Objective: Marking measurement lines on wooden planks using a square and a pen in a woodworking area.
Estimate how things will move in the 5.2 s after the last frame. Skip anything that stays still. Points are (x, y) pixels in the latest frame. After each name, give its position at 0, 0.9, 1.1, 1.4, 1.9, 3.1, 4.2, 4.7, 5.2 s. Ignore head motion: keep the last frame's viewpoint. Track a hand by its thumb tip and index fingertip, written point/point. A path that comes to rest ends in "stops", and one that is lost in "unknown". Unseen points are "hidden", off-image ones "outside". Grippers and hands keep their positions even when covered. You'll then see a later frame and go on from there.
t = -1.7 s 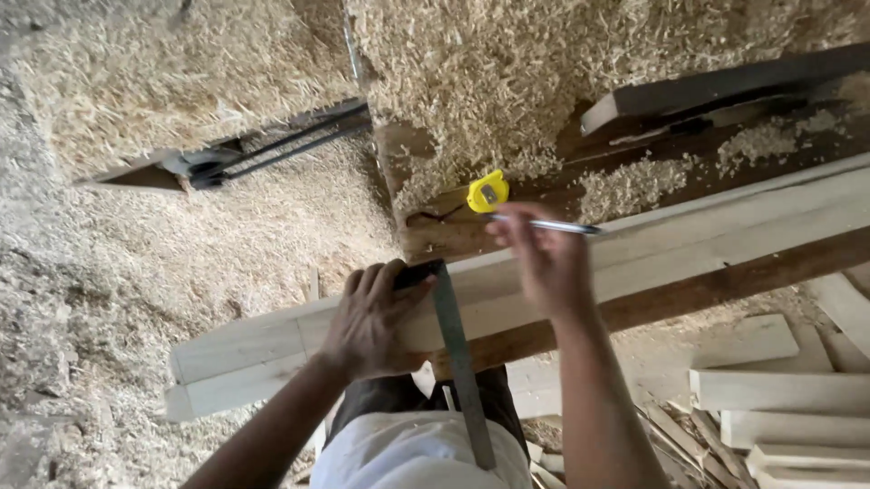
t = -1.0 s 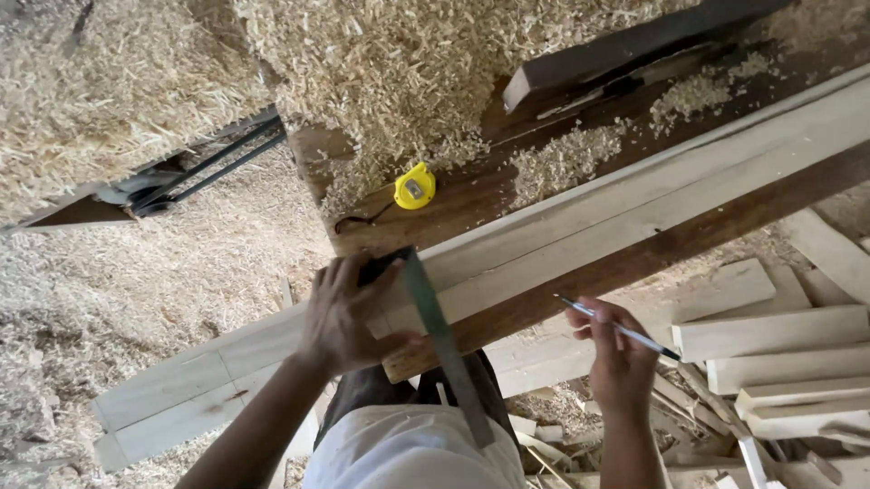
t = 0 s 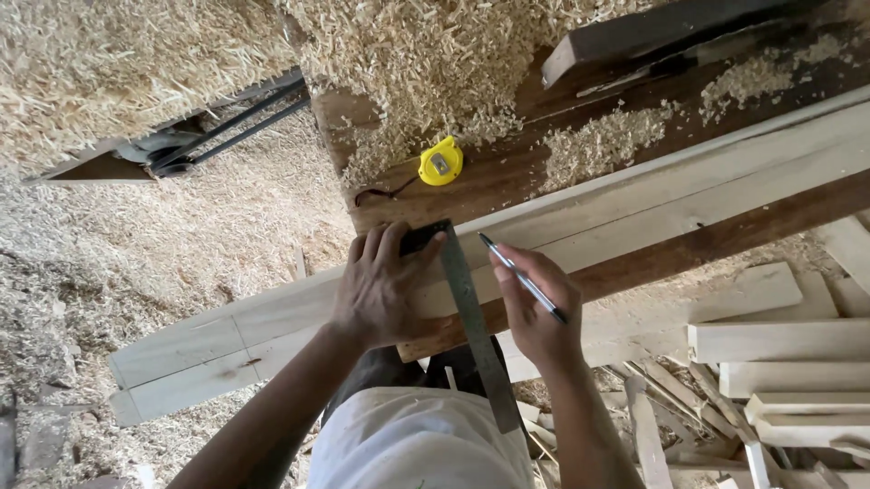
metal try square with black handle: (472, 314) (472, 313) (470, 315) (468, 315) (561, 295) (610, 266) (655, 255) stops
ballpoint pen: (523, 278) (512, 303) (516, 278) (592, 222) (716, 352) (661, 217) (759, 224) (736, 212) (713, 203)
left hand: (442, 326)/(439, 231) (437, 324)/(440, 231) (439, 325)/(440, 231) (444, 318)/(437, 233) (536, 275)/(530, 195) (572, 280)/(581, 185) (628, 276)/(621, 174) (632, 267)/(627, 175) (630, 266)/(629, 173)
right hand: (504, 266)/(501, 246) (487, 287)/(486, 274) (483, 269)/(483, 268) (560, 214)/(548, 197) (710, 325)/(696, 304) (640, 207)/(637, 191) (740, 215)/(730, 196) (721, 203)/(708, 186) (700, 196)/(689, 180)

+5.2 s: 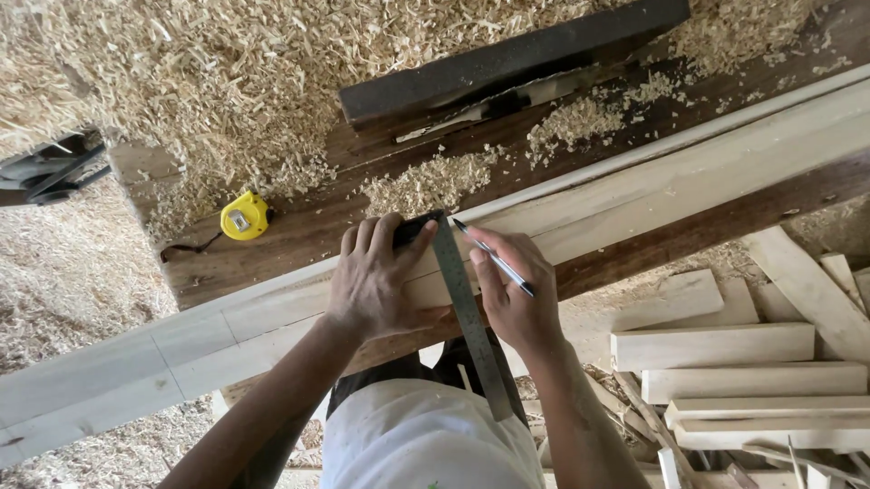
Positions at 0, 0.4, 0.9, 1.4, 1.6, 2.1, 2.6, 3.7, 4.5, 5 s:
metal try square with black handle: (466, 304) (465, 305) (465, 302) (470, 302) (471, 300) (595, 271) (620, 256) (615, 264) (643, 256) (643, 252)
ballpoint pen: (493, 257) (492, 257) (494, 256) (512, 295) (541, 297) (692, 301) (693, 225) (725, 236) (713, 208) (703, 200)
left hand: (443, 314)/(429, 220) (440, 316)/(430, 221) (444, 314)/(430, 220) (445, 310)/(434, 220) (441, 310)/(432, 220) (563, 291)/(557, 179) (583, 262)/(585, 168) (591, 265)/(584, 171) (619, 264)/(608, 175) (618, 264)/(608, 173)
right hand: (479, 250)/(472, 233) (475, 249)/(470, 232) (476, 248)/(470, 231) (493, 287)/(486, 270) (523, 289)/(515, 272) (674, 286)/(668, 265) (682, 218)/(673, 198) (708, 222)/(696, 206) (698, 200)/(686, 182) (684, 189)/(677, 172)

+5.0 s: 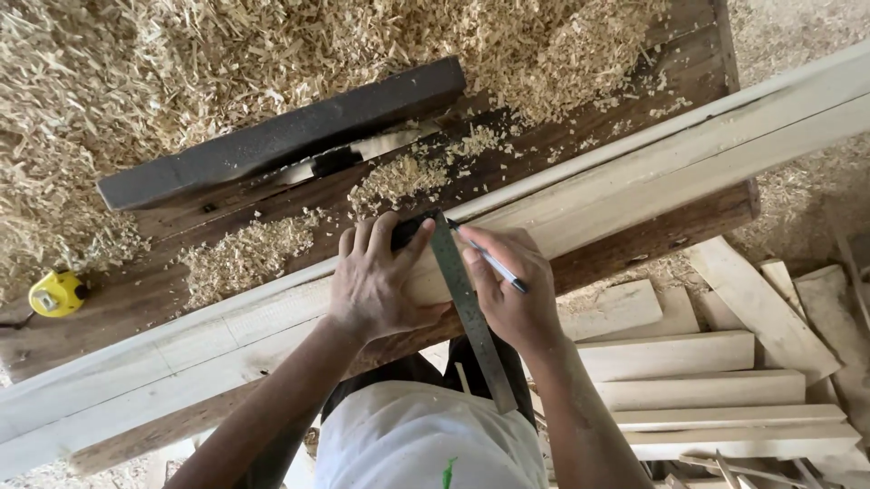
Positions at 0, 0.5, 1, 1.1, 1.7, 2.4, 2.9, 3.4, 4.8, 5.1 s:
metal try square with black handle: (465, 302) (466, 300) (572, 265) (602, 251) (626, 239) (623, 230) (621, 231) (656, 225) (662, 222) (723, 205)
ballpoint pen: (489, 258) (503, 294) (668, 296) (693, 296) (697, 193) (684, 206) (685, 219) (740, 172) (779, 197) (853, 215)
left hand: (445, 313)/(426, 221) (443, 311)/(427, 223) (546, 288)/(531, 176) (573, 277)/(561, 166) (583, 250)/(587, 151) (580, 247)/(588, 151) (582, 246)/(588, 155) (620, 238)/(622, 144) (632, 235)/(624, 140) (698, 227)/(686, 122)
right hand: (469, 247)/(464, 229) (484, 283)/(479, 269) (648, 284)/(642, 261) (678, 282)/(672, 259) (684, 186)/(677, 163) (662, 193)/(657, 176) (668, 214)/(663, 194) (729, 170)/(717, 149) (755, 191)/(744, 170) (838, 208)/(831, 183)

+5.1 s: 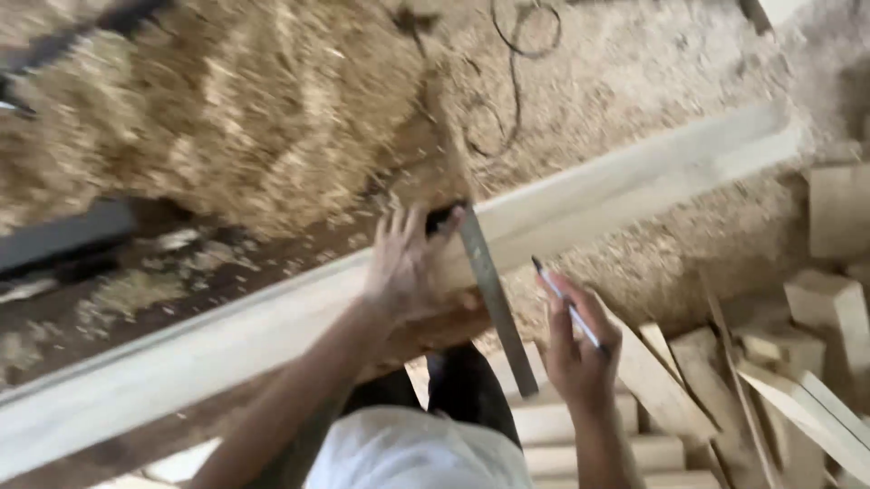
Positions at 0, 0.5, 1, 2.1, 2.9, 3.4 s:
metal try square with black handle: (492, 289) (517, 301) (518, 298) (558, 265) (555, 264) (545, 282)
ballpoint pen: (571, 308) (568, 261) (547, 254) (602, 220) (597, 247) (591, 262)
left hand: (471, 310)/(458, 210) (483, 309)/(483, 214) (487, 312)/(487, 219) (524, 281)/(520, 192) (523, 283)/(522, 195) (512, 291)/(510, 203)
right hand: (558, 301)/(555, 276) (554, 256)/(549, 235) (532, 248)/(528, 229) (588, 214)/(579, 194) (575, 235)/(570, 220) (575, 255)/(570, 240)

